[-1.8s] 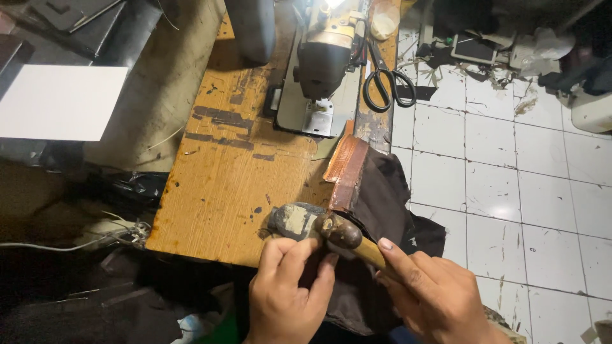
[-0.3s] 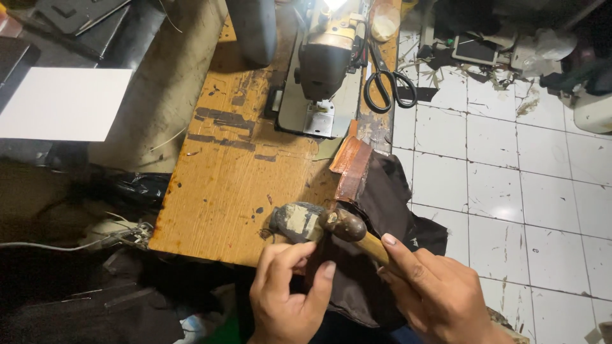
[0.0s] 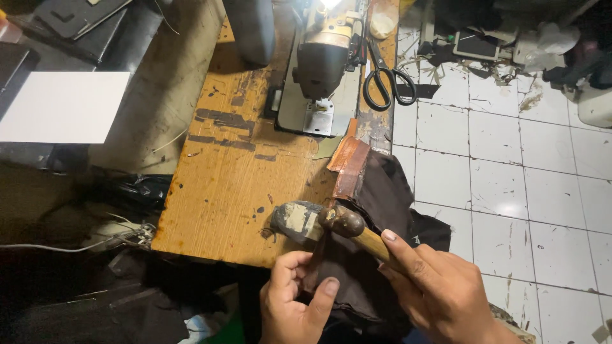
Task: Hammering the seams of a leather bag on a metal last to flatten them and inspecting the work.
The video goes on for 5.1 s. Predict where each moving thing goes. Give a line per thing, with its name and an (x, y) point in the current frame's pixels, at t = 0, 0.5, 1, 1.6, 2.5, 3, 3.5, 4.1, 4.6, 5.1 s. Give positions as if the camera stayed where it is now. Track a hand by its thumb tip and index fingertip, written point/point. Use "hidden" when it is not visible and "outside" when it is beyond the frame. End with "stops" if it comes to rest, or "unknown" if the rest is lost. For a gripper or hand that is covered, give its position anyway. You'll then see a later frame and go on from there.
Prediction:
ball-peen hammer with wooden handle: (368, 240) (369, 238) (373, 239) (371, 245) (374, 237) (378, 243) (370, 246) (375, 230) (398, 165) (463, 149)
brown leather bag with dark lining: (371, 234) (369, 244) (364, 246) (362, 252) (367, 251) (366, 256) (363, 255) (365, 258) (364, 256) (404, 262)
left hand: (331, 282)/(311, 258) (327, 257)/(318, 232) (324, 252)/(323, 234) (324, 251)/(319, 235) (328, 252)/(324, 235) (328, 251)/(323, 235) (328, 266)/(307, 253) (333, 265)/(311, 248) (333, 295)/(321, 273) (361, 305)/(356, 306)
right hand: (385, 267)/(391, 234) (388, 267)/(392, 234) (390, 270)/(395, 234) (389, 271)/(395, 239) (392, 266)/(395, 231) (393, 270)/(400, 236) (388, 274)/(391, 239) (394, 266)/(399, 228) (373, 211)/(392, 203) (425, 197)/(446, 187)

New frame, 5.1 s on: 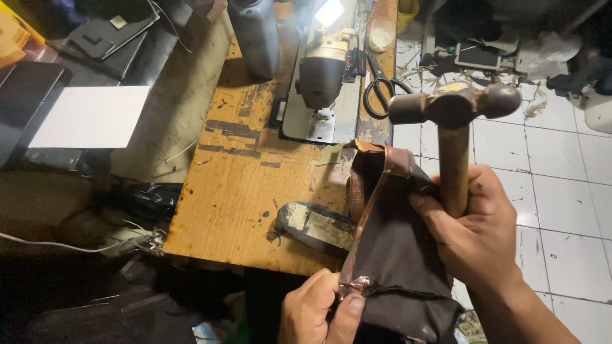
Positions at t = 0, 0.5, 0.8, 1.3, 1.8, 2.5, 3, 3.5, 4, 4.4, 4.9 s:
ball-peen hammer with wooden handle: (453, 151) (401, 164) (372, 168) (405, 210) (372, 225) (370, 232) (369, 237) (373, 243) (367, 244) (368, 245) (369, 237)
brown leather bag with dark lining: (400, 258) (370, 264) (361, 260) (366, 254) (363, 254) (364, 253) (362, 254) (364, 259) stops
left hand: (357, 295)/(354, 300) (325, 277)/(313, 245) (330, 251)/(316, 246) (327, 245)/(324, 227) (328, 245)/(328, 228) (328, 244)/(328, 228) (330, 249)/(324, 234) (331, 252)/(324, 239) (330, 250)/(323, 239) (329, 251)/(324, 240) (332, 245)/(327, 233)
right hand: (419, 197)/(439, 187) (392, 200)/(403, 185) (372, 201)/(378, 188) (411, 245)/(421, 213) (390, 256)/(389, 218) (388, 260)/(389, 226) (385, 265)/(388, 228) (389, 269)/(391, 234) (388, 273)/(386, 238) (386, 269)/(386, 236) (388, 267)/(389, 231)

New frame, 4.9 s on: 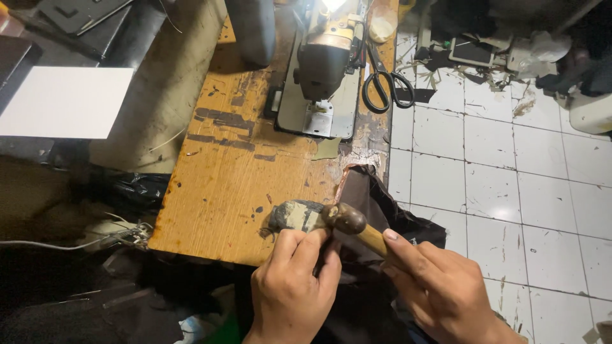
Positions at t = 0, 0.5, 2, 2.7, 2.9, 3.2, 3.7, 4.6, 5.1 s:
ball-peen hammer with wooden handle: (370, 237) (372, 235) (373, 233) (373, 230) (379, 239) (368, 245) (370, 246) (371, 244) (365, 251)
left hand: (331, 245)/(326, 233) (332, 248)/(327, 235) (333, 239)/(327, 232) (335, 245)/(324, 233) (336, 244)/(324, 234) (334, 241)/(324, 233) (327, 254)/(316, 240) stops
right hand: (388, 269)/(392, 233) (386, 265)/(390, 229) (387, 265)/(395, 230) (386, 261)/(394, 226) (389, 266)/(398, 231) (386, 272)/(387, 240) (383, 271)/(389, 238) (385, 272)/(392, 237) (385, 275)/(385, 245)

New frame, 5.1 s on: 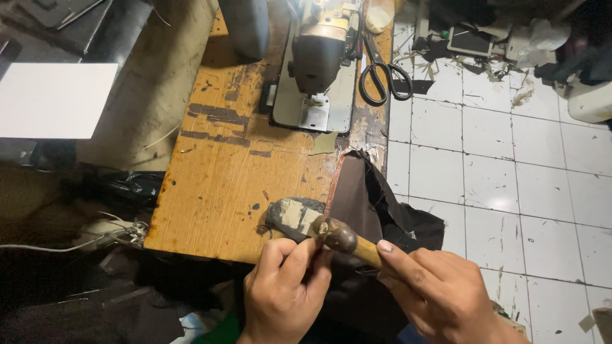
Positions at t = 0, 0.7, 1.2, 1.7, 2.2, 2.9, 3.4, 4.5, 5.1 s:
ball-peen hammer with wooden handle: (363, 249) (370, 231) (370, 242) (368, 244) (368, 247) (372, 262) (364, 258) (369, 233) (374, 245)
left hand: (324, 249)/(316, 240) (330, 248)/(319, 234) (329, 246)/(322, 236) (329, 247)/(318, 236) (329, 247)/(318, 236) (324, 255)/(321, 239) (328, 254)/(319, 242) (335, 236)/(322, 231) (329, 249)/(318, 242)
right hand: (384, 273)/(384, 244) (385, 261)/(390, 226) (385, 269)/(392, 235) (386, 272)/(390, 240) (388, 272)/(391, 243) (389, 276)/(394, 258) (389, 275)/(385, 258) (383, 258)/(386, 231) (385, 267)/(393, 238)

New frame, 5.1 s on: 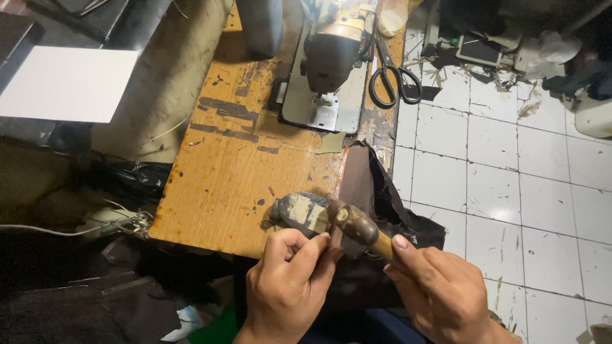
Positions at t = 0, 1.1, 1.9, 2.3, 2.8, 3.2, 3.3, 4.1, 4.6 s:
ball-peen hammer with wooden handle: (381, 244) (367, 252) (362, 262) (361, 263) (361, 259) (364, 250) (366, 246) (365, 251) (380, 246)
left hand: (335, 245)/(325, 238) (332, 249)/(295, 256) (328, 253)/(295, 256) (326, 254)/(297, 256) (328, 254)/(299, 254) (332, 246)/(310, 249) (333, 242)/(301, 267) (332, 244)/(293, 269) (321, 257)/(308, 277)
right hand: (390, 266)/(401, 238) (384, 277)/(388, 245) (378, 279)/(381, 255) (379, 280)/(379, 257) (380, 279)/(382, 252) (383, 274)/(386, 242) (387, 274)/(390, 239) (379, 273)/(384, 243) (388, 275)/(398, 238)

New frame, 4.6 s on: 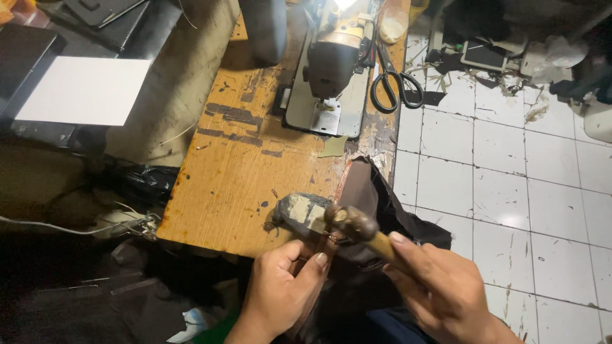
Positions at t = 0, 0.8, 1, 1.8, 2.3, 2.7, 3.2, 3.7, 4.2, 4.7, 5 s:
ball-peen hammer with wooden handle: (379, 243) (365, 249) (375, 239) (371, 172) (374, 179) stops
brown leather bag with dark lining: (363, 260) (365, 261) (367, 264) (388, 311) (387, 326) (383, 327) (384, 342) (468, 320) (400, 288) (403, 339) (376, 332)
left hand: (323, 257)/(311, 276) (331, 245)/(307, 273) (329, 257)/(325, 271) outside outside outside outside (462, 280)/(478, 220) (381, 238)/(379, 180) (323, 332)/(317, 256) (271, 314)/(295, 285)
right hand: (388, 273)/(397, 236) (381, 274)/(382, 243) (390, 265)/(396, 226) (383, 192)/(385, 172) outside/(428, 321) (478, 324)/(443, 297) (451, 308)/(425, 299) outside/(596, 302) (432, 304)/(435, 270) (475, 289)/(442, 245) (449, 290)/(414, 255)

